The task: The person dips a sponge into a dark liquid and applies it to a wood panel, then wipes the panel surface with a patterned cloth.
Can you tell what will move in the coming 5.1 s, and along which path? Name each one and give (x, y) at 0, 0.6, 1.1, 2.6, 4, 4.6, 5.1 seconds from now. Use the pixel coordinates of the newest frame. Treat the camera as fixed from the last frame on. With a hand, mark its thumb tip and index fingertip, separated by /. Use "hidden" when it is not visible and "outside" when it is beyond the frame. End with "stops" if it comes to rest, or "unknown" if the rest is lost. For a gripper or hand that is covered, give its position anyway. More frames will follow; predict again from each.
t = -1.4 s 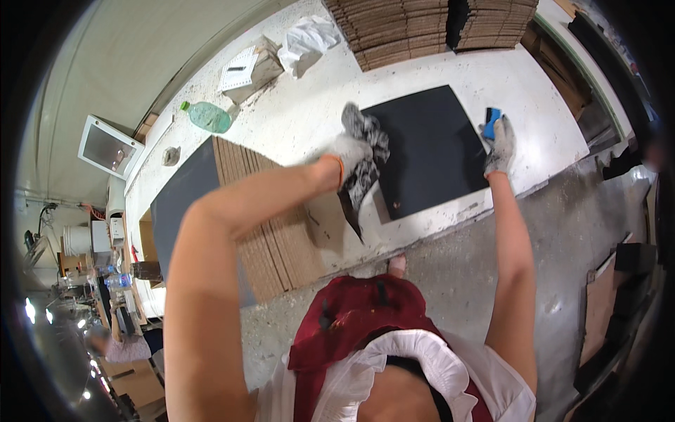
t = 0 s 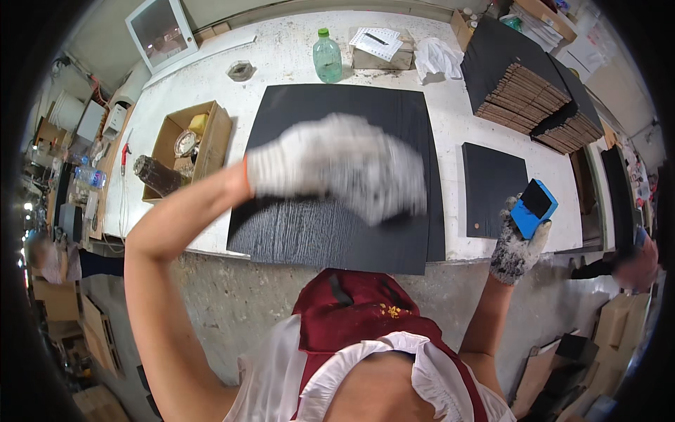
blue sponge: (533, 208) (388, 229) (420, 224) (241, 207) (245, 166) (314, 62) (465, 98)
black-and-white patterned cloth: (380, 177) (346, 140) (298, 189) (368, 271) (357, 261) (354, 257) (359, 264)
large black panel: (332, 179) (332, 179) (350, 166) (333, 160) (337, 157) (338, 155) (348, 150)
left hand: (339, 162)/(378, 133) (307, 148)/(344, 117) (289, 215)/(305, 178) (355, 256)/(390, 240) (351, 264)/(384, 234) (349, 264)/(382, 236) (334, 262)/(376, 237)
right hand: (548, 225)/(533, 199) (389, 252)/(404, 198) (422, 230)/(436, 191) (256, 221)/(234, 191) (256, 174)/(253, 149) (316, 62)/(327, 55) (471, 100)/(471, 93)

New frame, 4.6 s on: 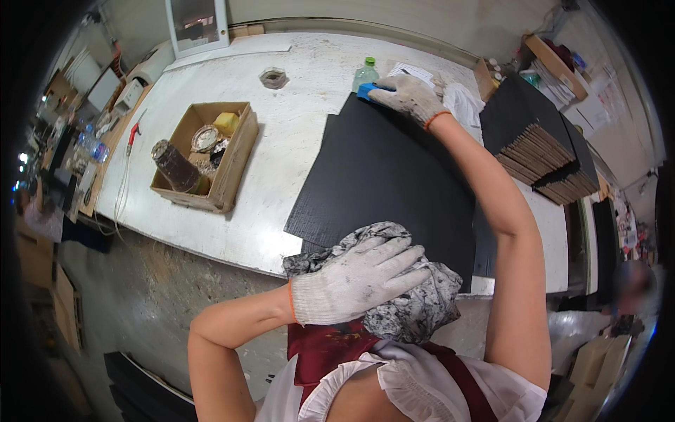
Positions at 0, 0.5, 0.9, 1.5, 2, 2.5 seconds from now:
blue sponge: (367, 92) (491, 152) (466, 137) (472, 304) (326, 265) (429, 281)
black-and-white patterned cloth: (395, 285) (398, 291) (401, 292) (379, 281) (352, 170) (345, 157)
large black panel: (390, 190) (401, 187) (399, 190) (398, 188) (406, 201) (396, 201)
left hand: (389, 292)/(423, 269) (374, 289)/(416, 269) (374, 290)/(419, 269) (356, 268)/(390, 244) (353, 160)/(371, 141) (338, 163)/(347, 139)
right hand: (372, 93)/(378, 88) (497, 155)/(495, 147) (466, 145)/(471, 132) (467, 324)/(484, 298) (339, 291)/(332, 258) (425, 305)/(435, 279)

